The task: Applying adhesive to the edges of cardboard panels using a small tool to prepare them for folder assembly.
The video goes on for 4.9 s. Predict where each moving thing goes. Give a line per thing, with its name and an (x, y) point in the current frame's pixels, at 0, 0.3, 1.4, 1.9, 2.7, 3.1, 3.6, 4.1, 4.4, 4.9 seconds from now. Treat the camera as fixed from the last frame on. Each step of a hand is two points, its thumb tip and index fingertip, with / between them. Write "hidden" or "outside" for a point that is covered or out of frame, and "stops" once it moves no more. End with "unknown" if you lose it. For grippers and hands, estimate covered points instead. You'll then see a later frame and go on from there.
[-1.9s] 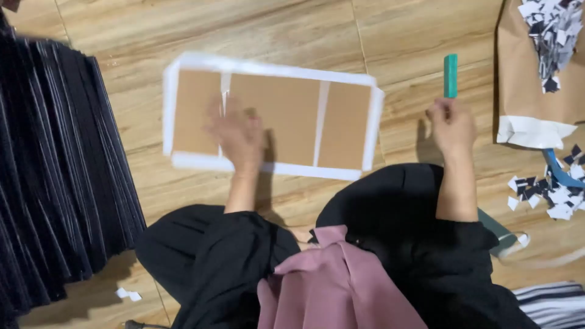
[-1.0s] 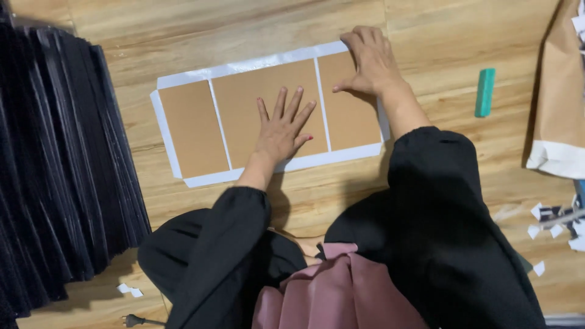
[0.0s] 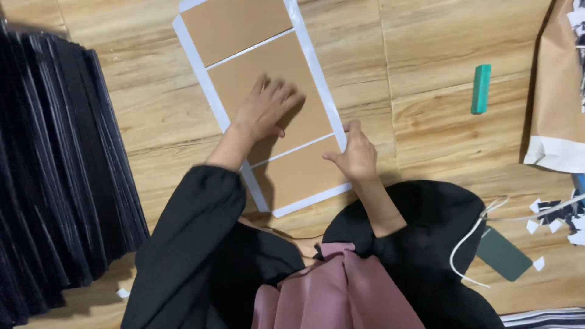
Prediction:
small green hand tool: (481, 89) (481, 89) (481, 89) (480, 77) (335, 158) (345, 166) (378, 132) (349, 155) (352, 154) (339, 175)
left hand: (283, 138)/(300, 98) (280, 111)/(333, 48) (320, 134)/(324, 86) (305, 114)/(314, 86) (297, 108)/(310, 87) (298, 110)/(311, 89) (323, 164)/(339, 147) (321, 157)/(329, 147) (318, 159)/(329, 149) (317, 119)/(329, 92)
right hand: (325, 156)/(346, 130) (318, 126)/(335, 98) (320, 150)/(325, 110) (469, 76)/(507, 61) (336, 161)/(336, 154) (345, 170)/(353, 163) (369, 137)/(383, 125) (342, 163)/(349, 147) (348, 161)/(353, 150) (341, 180)/(344, 174)

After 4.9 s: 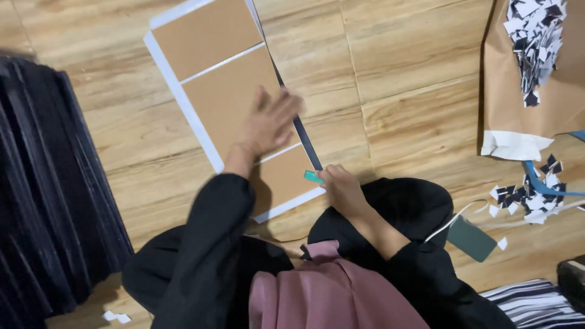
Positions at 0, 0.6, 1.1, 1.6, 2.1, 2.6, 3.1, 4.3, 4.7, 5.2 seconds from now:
small green hand tool: (318, 179) (298, 145) (304, 155) (323, 145) (300, 135) (292, 136) (286, 116) (269, 50) (276, 113) (327, 159)
left hand: (292, 129)/(302, 103) (274, 120)/(287, 100) (273, 123)/(287, 103) (270, 118)/(283, 100) (272, 124)/(285, 105) (269, 119)/(283, 100) (258, 80)/(268, 52) (239, 71)/(245, 44) (232, 68)/(248, 43) (239, 75)/(245, 52)
right hand: (320, 184)/(322, 179) (303, 153)/(301, 143) (304, 159)/(309, 154) (320, 152)/(330, 145) (305, 141)/(310, 128) (292, 142)/(295, 134) (284, 123)/(286, 113) (272, 63)/(275, 53) (283, 119)/(280, 112) (326, 163)/(330, 155)

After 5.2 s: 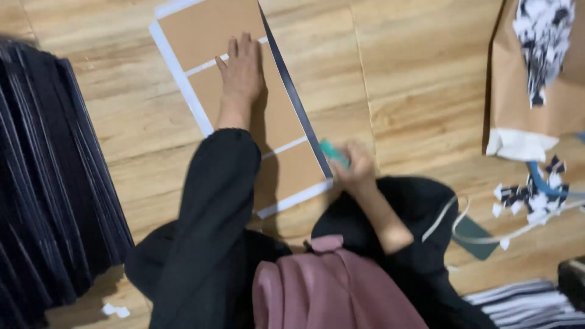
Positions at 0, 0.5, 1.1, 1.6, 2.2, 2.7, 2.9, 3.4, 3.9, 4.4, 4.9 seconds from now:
three-panel cardboard folder cover: (250, 103) (254, 110) (250, 99) (246, 100) (247, 100) (245, 100) (246, 102) (243, 94) (242, 92) (238, 91) (238, 89)
small green hand tool: (335, 155) (334, 179) (337, 78) (250, 6) (239, 2) (270, 25) (275, 29) (285, 76) (279, 18) (256, 32) outside
left hand: (247, 69)/(254, 45) (308, 128)/(300, 99) (290, 76)/(285, 41) (283, 75)/(276, 48) (280, 74)/(274, 46) (279, 77)/(271, 55) (279, 77)/(271, 55) (267, 67)/(254, 26) (282, 72)/(246, 29) (284, 76)/(245, 28) (285, 77)/(246, 27)
right hand: (333, 160)/(337, 152) (332, 186)/(335, 172) (331, 82)/(345, 66) (254, 18)/outside (240, 11)/outside (270, 35)/(270, 20) (275, 36)/(273, 23) (280, 83)/(280, 73) (279, 25)/(277, 11) (256, 36)/(251, 27) (244, 4)/outside

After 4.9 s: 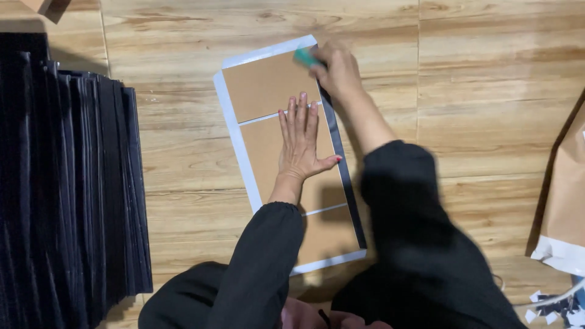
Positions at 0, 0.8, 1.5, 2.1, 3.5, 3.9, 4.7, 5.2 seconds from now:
three-panel cardboard folder cover: (293, 161) (296, 168) (294, 164) (292, 164) (296, 166) (285, 165) (526, 292) (296, 192)
small green hand tool: (311, 61) (331, 140) (326, 114) (303, 66) (384, 222) (422, 214) (424, 227) (424, 222)
left hand: (343, 157)/(315, 105) (345, 160)/(311, 104) (344, 159)/(312, 102) (342, 158)/(310, 103) (338, 191)/(356, 178) (341, 191)/(347, 191) outside (272, 197)/(253, 171)
right hand: (312, 71)/(309, 51) (335, 151)/(333, 139) (324, 122)/(325, 110) (308, 77)/(307, 64) (391, 247)/(399, 237) (423, 230)/(476, 230) (469, 240)/(466, 221) (380, 222)/(362, 217)

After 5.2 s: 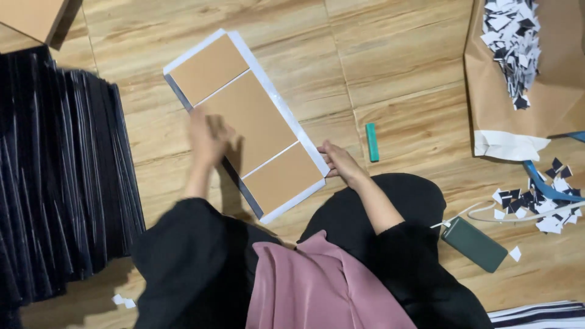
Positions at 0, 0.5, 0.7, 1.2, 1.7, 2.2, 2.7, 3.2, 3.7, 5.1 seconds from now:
three-panel cardboard folder cover: (247, 125) (242, 124) (245, 120) (241, 121) (240, 121) (238, 123) (239, 121) (239, 121) (238, 123) (233, 123)
small green hand tool: (372, 143) (372, 143) (372, 143) (372, 143) (372, 143) (335, 130) (309, 173) (309, 156) (295, 136) (274, 120)
left hand: (226, 129)/(205, 107) (263, 155)/(279, 104) (262, 152)/(300, 108) (261, 148)/(271, 99) (283, 176)/(288, 123) (275, 142)/(283, 123) (269, 140)/(279, 124) (264, 136)/(273, 112) (264, 139)/(269, 110) (241, 93)/(249, 76)
right hand: (326, 141)/(319, 149) (289, 155)/(302, 129) (290, 153)/(297, 124) (291, 162)/(289, 126) (291, 164)/(287, 141) (327, 134)/(327, 120) (308, 174)/(303, 166) (306, 157)/(303, 148) (292, 139)/(290, 130) (271, 118)/(270, 112)

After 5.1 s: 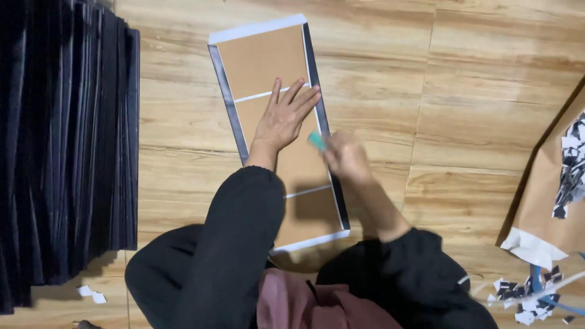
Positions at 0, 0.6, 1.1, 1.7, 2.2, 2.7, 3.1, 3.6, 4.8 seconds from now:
small green hand tool: (320, 143) (340, 196) (345, 233) (323, 139) (310, 53) (298, 45) (308, 56) (314, 61) (328, 216)
left hand: (303, 111)/(320, 95) (296, 109)/(321, 96) (298, 107)/(321, 95) (302, 110)/(317, 98) (295, 108)/(313, 96) (293, 108)/(311, 97) (301, 106)/(308, 101) (301, 107)/(308, 101) (277, 102)/(286, 87)
right hand: (324, 149)/(326, 141) (346, 203)/(344, 191) (346, 238)/(339, 229) (323, 144)/(322, 134) (310, 60)/(319, 67) (302, 55)/(301, 45) (309, 68)/(311, 53) (315, 73)/(317, 57) (325, 219)/(322, 208)

